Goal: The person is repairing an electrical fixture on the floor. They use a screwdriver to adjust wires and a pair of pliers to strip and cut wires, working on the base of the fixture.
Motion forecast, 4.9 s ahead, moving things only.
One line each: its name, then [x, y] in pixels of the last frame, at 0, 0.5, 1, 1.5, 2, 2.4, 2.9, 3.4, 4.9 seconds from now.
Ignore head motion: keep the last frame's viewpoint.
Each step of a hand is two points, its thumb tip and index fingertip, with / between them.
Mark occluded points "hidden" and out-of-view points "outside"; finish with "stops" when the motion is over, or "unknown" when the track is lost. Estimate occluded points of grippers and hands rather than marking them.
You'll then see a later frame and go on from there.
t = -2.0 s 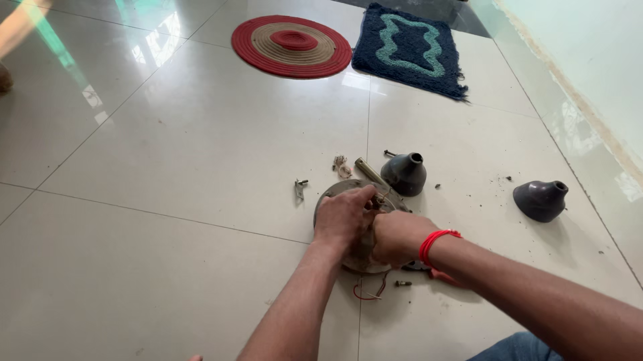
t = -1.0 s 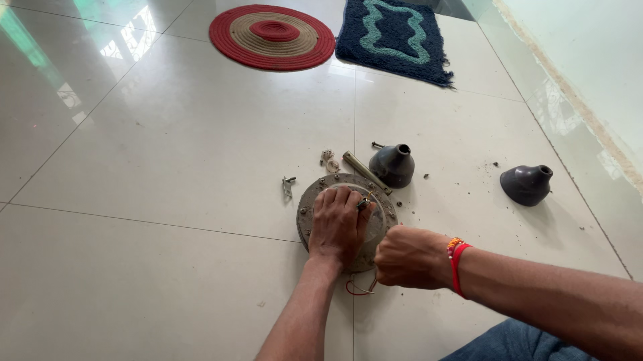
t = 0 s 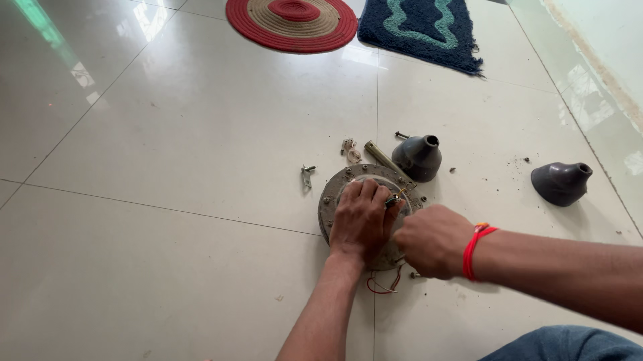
yellow-handled screwdriver: hidden [399, 259] [408, 258] [409, 262] [408, 262] [406, 262] [413, 257] [420, 253] [407, 265]
right hand: [415, 253]/[430, 258] [429, 266]/[446, 271] [419, 260]/[433, 267] [404, 262]/[419, 275] [415, 266]/[426, 275] [414, 262]/[433, 266] [422, 269]/[439, 274] [403, 241]/[429, 261] [414, 263]/[441, 274]

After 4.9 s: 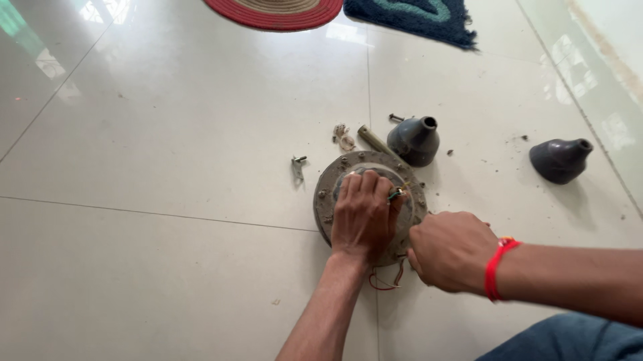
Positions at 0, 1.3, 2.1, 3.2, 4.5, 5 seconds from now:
round metal fan motor housing: [370, 209] [370, 208] [371, 206] [372, 207] [357, 215] [353, 217]
left hand: [405, 193]/[386, 193] [406, 191]/[390, 190] [406, 186]/[388, 183] [408, 192]/[391, 187] [377, 207]/[367, 196] [375, 205]/[356, 186]
right hand: [416, 253]/[444, 263] [452, 251]/[466, 253] [426, 245]/[454, 255] [435, 256]/[443, 261] [434, 208]/[452, 218] [412, 209]/[430, 209]

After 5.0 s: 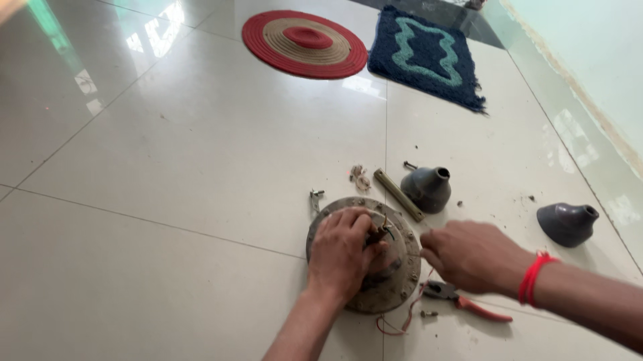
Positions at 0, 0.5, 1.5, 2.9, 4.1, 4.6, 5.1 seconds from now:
yellow-handled screwdriver: hidden [409, 302] [419, 306] [426, 301] hidden hidden [385, 324]
left hand: [387, 245]/[370, 225] [380, 239]/[367, 230] [384, 239]/[370, 231] [388, 239]/[368, 232] [364, 251]/[351, 246] stops
right hand: [423, 253]/[440, 256] [412, 306]/[431, 302] [421, 292]/[436, 324] [426, 239]/[438, 262] [396, 292]/[384, 323] [401, 281]/[400, 317] [436, 298]/[422, 324]

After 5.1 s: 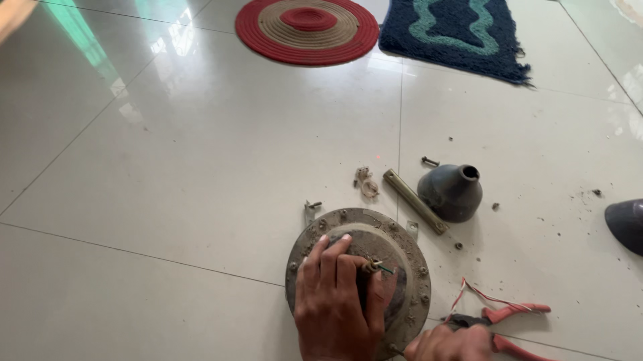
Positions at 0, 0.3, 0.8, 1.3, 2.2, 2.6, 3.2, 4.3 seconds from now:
yellow-handled screwdriver: [404, 353] [407, 351] [414, 348] [414, 347] [415, 344] [413, 347] [403, 341] hidden
left hand: [371, 274]/[357, 268] [374, 273]/[360, 268] [376, 274]/[360, 268] [385, 274]/[366, 266] [382, 271]/[365, 265] [388, 276]/[370, 269] [378, 267]/[360, 264] [377, 269]/[359, 264]
right hand: [466, 323]/[449, 354] [487, 339]/[463, 355] [481, 314]/[471, 351] [467, 310]/[457, 345] [464, 289]/[463, 319] [454, 304]/[447, 344] [439, 289]/[430, 348] [417, 312]/outside

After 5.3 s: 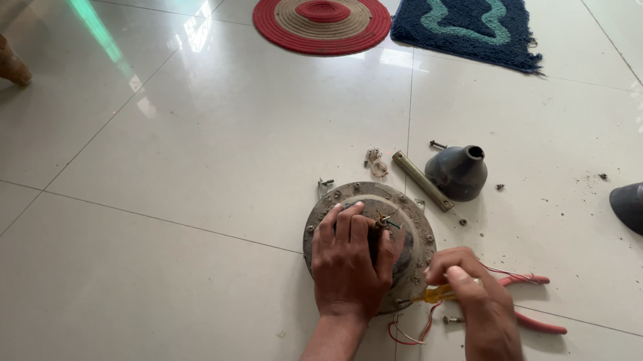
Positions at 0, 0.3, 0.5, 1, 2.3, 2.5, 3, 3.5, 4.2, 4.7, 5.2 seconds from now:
yellow-handled screwdriver: [432, 295] [415, 296] [402, 297] [403, 305] hidden hidden hidden hidden [425, 303] [408, 302] hidden
left hand: [383, 234]/[368, 229] [384, 231]/[368, 228] [387, 231]/[370, 225] [388, 233]/[372, 228] [393, 234]/[374, 229] [393, 235]/[375, 232] [393, 238]/[377, 233] [392, 235]/[374, 234] [387, 230]/[373, 228] [393, 236]/[377, 229] [396, 235]/[379, 234]
right hand: [459, 270]/[437, 281] [431, 306]/[433, 306] [420, 298]/[435, 310] [422, 293]/[451, 311] [423, 297]/[450, 309] [418, 299]/[443, 303] [432, 316]/[444, 325] [433, 314]/[450, 325] [458, 306]/[489, 327] [420, 302]/[457, 318] [448, 327]/[476, 335]

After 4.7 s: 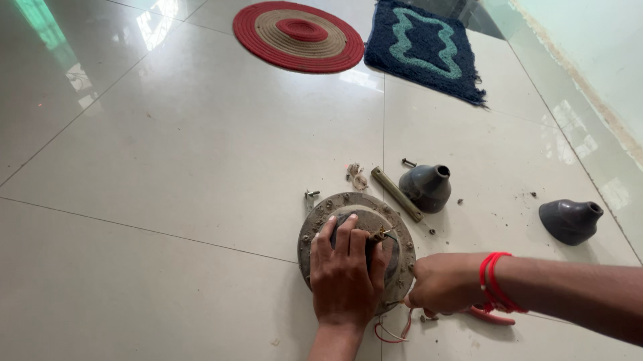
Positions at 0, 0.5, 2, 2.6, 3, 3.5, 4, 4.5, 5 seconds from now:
yellow-handled screwdriver: [405, 302] hidden [394, 268] [396, 271] [393, 276] [410, 268] [413, 212] stops
red-handled pliers: [480, 314] [480, 314] [480, 314] [480, 314] [480, 314] [480, 314] [480, 314] [450, 298] [449, 285]
left hand: [378, 244]/[363, 238] [381, 244]/[364, 242] [390, 242]/[382, 209] [377, 218]/[377, 201] [378, 229]/[381, 218] [378, 223]/[380, 214] [371, 216]/[375, 215] [386, 226]/[384, 224] [378, 222]/[378, 216]
right hand: [400, 305]/[430, 318] [424, 326]/[447, 331] [392, 282]/[393, 295] [383, 283]/[385, 294] [380, 284]/[386, 299] [394, 275]/[402, 275] [442, 308]/[437, 252] [441, 309]/[440, 288] [431, 303]/[429, 283]

